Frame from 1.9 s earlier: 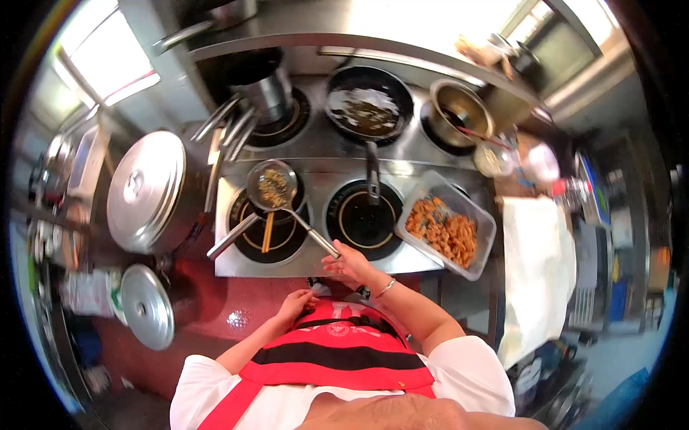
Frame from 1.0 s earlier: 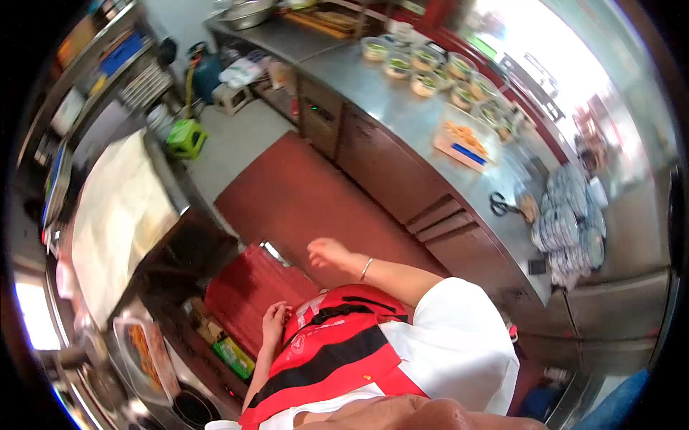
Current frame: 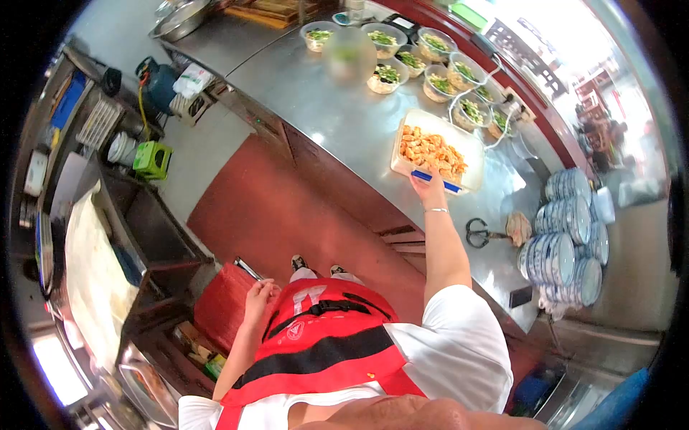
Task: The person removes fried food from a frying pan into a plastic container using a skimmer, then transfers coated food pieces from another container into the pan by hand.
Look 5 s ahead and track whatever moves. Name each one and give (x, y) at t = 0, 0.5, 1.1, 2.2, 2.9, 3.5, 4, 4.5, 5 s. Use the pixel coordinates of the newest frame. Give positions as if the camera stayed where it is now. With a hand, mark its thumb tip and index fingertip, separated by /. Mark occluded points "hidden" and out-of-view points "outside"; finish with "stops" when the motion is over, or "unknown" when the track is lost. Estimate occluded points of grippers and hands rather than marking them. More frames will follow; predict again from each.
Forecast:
clear plastic container of coated food pieces: (436, 153) (357, 170) (194, 396) outside (146, 427) stops
orange coated food pieces: hidden hidden hidden hidden hidden (145, 427) outside outside outside
left hand: (271, 284)/(275, 281) (285, 299)/(284, 291) (195, 403)/(173, 405) outside (156, 428)/(147, 424) outside/(141, 428) outside outside (138, 412)/(132, 410)
right hand: (431, 165)/(424, 167) (366, 205)/(365, 199) (216, 378)/(210, 374) (165, 417)/(166, 412) (146, 415)/(147, 412) (147, 410)/(147, 405) stops

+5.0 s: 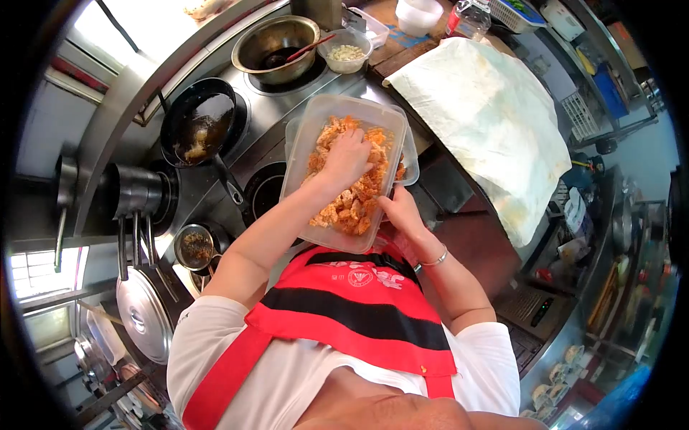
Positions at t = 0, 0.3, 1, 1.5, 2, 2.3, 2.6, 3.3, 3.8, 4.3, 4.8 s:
orange coated food pieces: hidden (373, 150) (221, 115) (206, 134) (207, 131) (207, 131) hidden hidden hidden hidden hidden
orange coated food pieces: hidden hidden hidden hidden hidden hidden (355, 181) (210, 132) (206, 139) hidden hidden
left hand: (368, 163)/(369, 146) (367, 157)/(369, 153) (222, 121)/(222, 113) (205, 139)/(202, 136) (359, 187)/(375, 164) (356, 197)/(365, 181) (355, 193)/(358, 176) (214, 139)/(206, 134) (303, 145)/(300, 118) (351, 177)/(358, 139) (353, 179)/(362, 143)

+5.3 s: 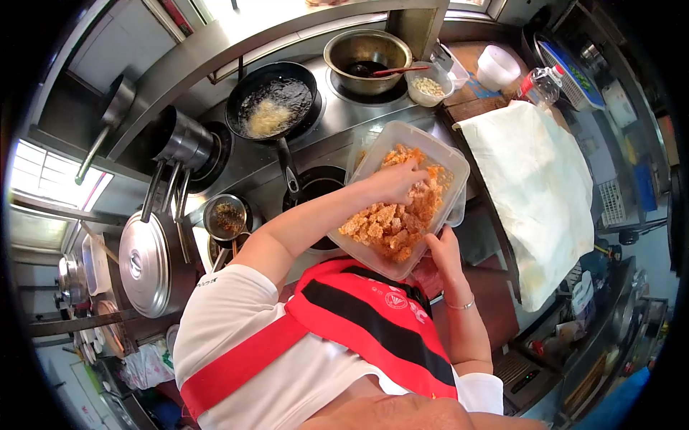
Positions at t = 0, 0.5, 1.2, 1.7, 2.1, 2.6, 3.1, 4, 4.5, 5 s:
clear plastic container of coated food pieces: (399, 201) (405, 202) (492, 246) (449, 216) (432, 218) (433, 219) (434, 214) (429, 209) (433, 208) (437, 212)
orange coated food pieces: (420, 187) (308, 93) (291, 113) hidden hidden hidden hidden hidden hidden hidden
orange coated food pieces: hidden hidden hidden hidden hidden hidden (470, 203) (374, 97) (293, 88) (327, 89)
left hand: (407, 202)/(426, 182) (316, 97)/(313, 83) (285, 104)/(290, 91) (453, 215)/(466, 185) (445, 201)/(448, 169) (458, 216)/(462, 183) (462, 217)/(468, 188) (385, 117)/(380, 94) (300, 82)/(292, 80) (415, 181)/(426, 153)
right hand: (429, 234)/(434, 224) (434, 240)/(434, 230) (502, 288)/(501, 283) (469, 256)/(471, 248) (459, 254)/(463, 247) (460, 252)/(465, 248) (459, 251)/(463, 244) (457, 249)/(458, 242) (458, 249)/(459, 242) (460, 248)/(465, 242)

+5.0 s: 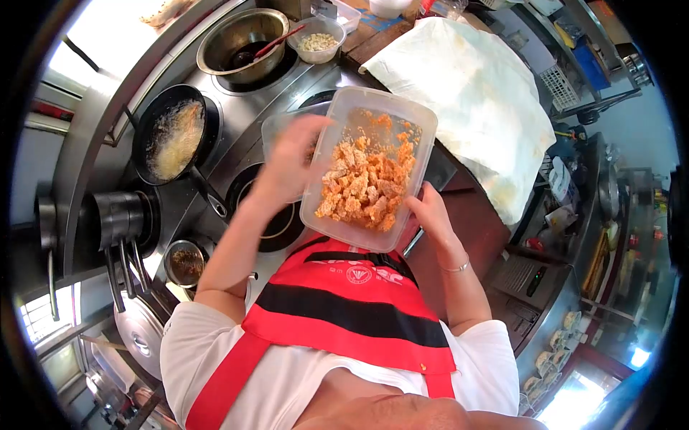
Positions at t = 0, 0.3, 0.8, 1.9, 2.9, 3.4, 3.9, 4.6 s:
clear plastic container of coated food pieces: (370, 169) (367, 176) (376, 183) (363, 178) (365, 169) (363, 169) (369, 167) (374, 179)
orange coated food pieces: hidden hidden hidden (377, 174) (174, 125) (154, 142) hidden hidden
left hand: (325, 156)/(324, 121) (387, 192)/(395, 157) (387, 203)/(404, 175) (377, 195)/(384, 166) (177, 130)/(174, 119) (160, 144)/(148, 139) (240, 173)/(233, 145) (359, 212)/(382, 196)

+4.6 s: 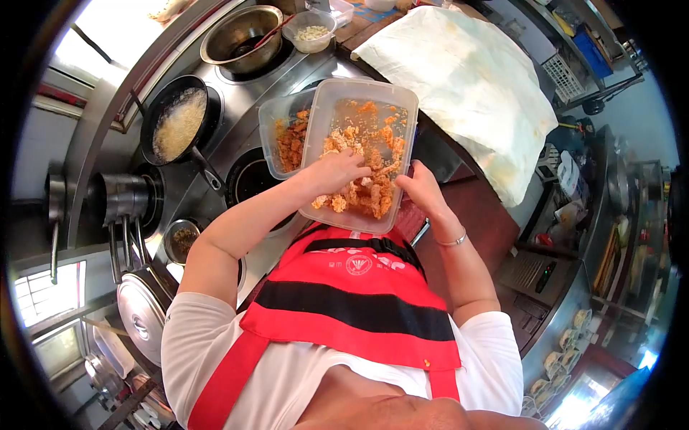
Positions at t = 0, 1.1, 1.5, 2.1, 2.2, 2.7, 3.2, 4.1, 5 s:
clear plastic container of coated food pieces: (358, 154) (366, 151) (361, 146) (363, 143) (363, 143) (368, 147) (364, 150) (360, 138) (362, 138)
orange coated food pieces: hidden (168, 119) (179, 105) hidden hidden hidden hidden hidden hidden
orange coated food pieces: hidden hidden hidden hidden hidden hidden (368, 177) (173, 103) hidden
left hand: (345, 187)/(367, 171) (176, 124)/(170, 113) (184, 104)/(182, 99) (294, 164)/(302, 133) (339, 186)/(354, 156) (364, 198)/(391, 185) (366, 186)/(370, 178) (181, 101)/(179, 102) (299, 146)/(306, 123)

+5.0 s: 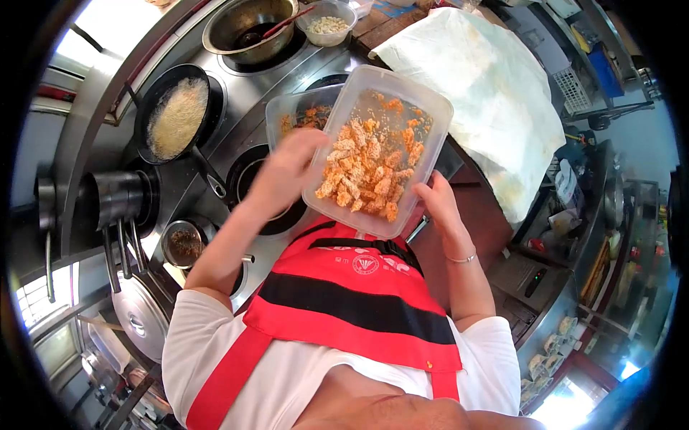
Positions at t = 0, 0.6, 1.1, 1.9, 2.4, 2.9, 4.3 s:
clear plastic container of coated food pieces: (378, 150) (384, 160) (380, 158) (379, 152) (392, 147) (406, 163) (426, 191)
orange coated food pieces: hidden (384, 179) (340, 166) (154, 151) hidden hidden hidden
left hand: (316, 164)/(326, 140) (380, 189)/(390, 179) (337, 174)/(340, 159) (149, 149)/(150, 146) (160, 146)/(160, 139) (228, 130)/(226, 125) (385, 207)/(374, 207)
right hand: (418, 186)/(417, 175) (422, 190)/(426, 183) (422, 188)/(420, 177) (420, 189)/(421, 179) (432, 186)/(427, 176) (436, 206)/(432, 195) (444, 234)/(446, 225)

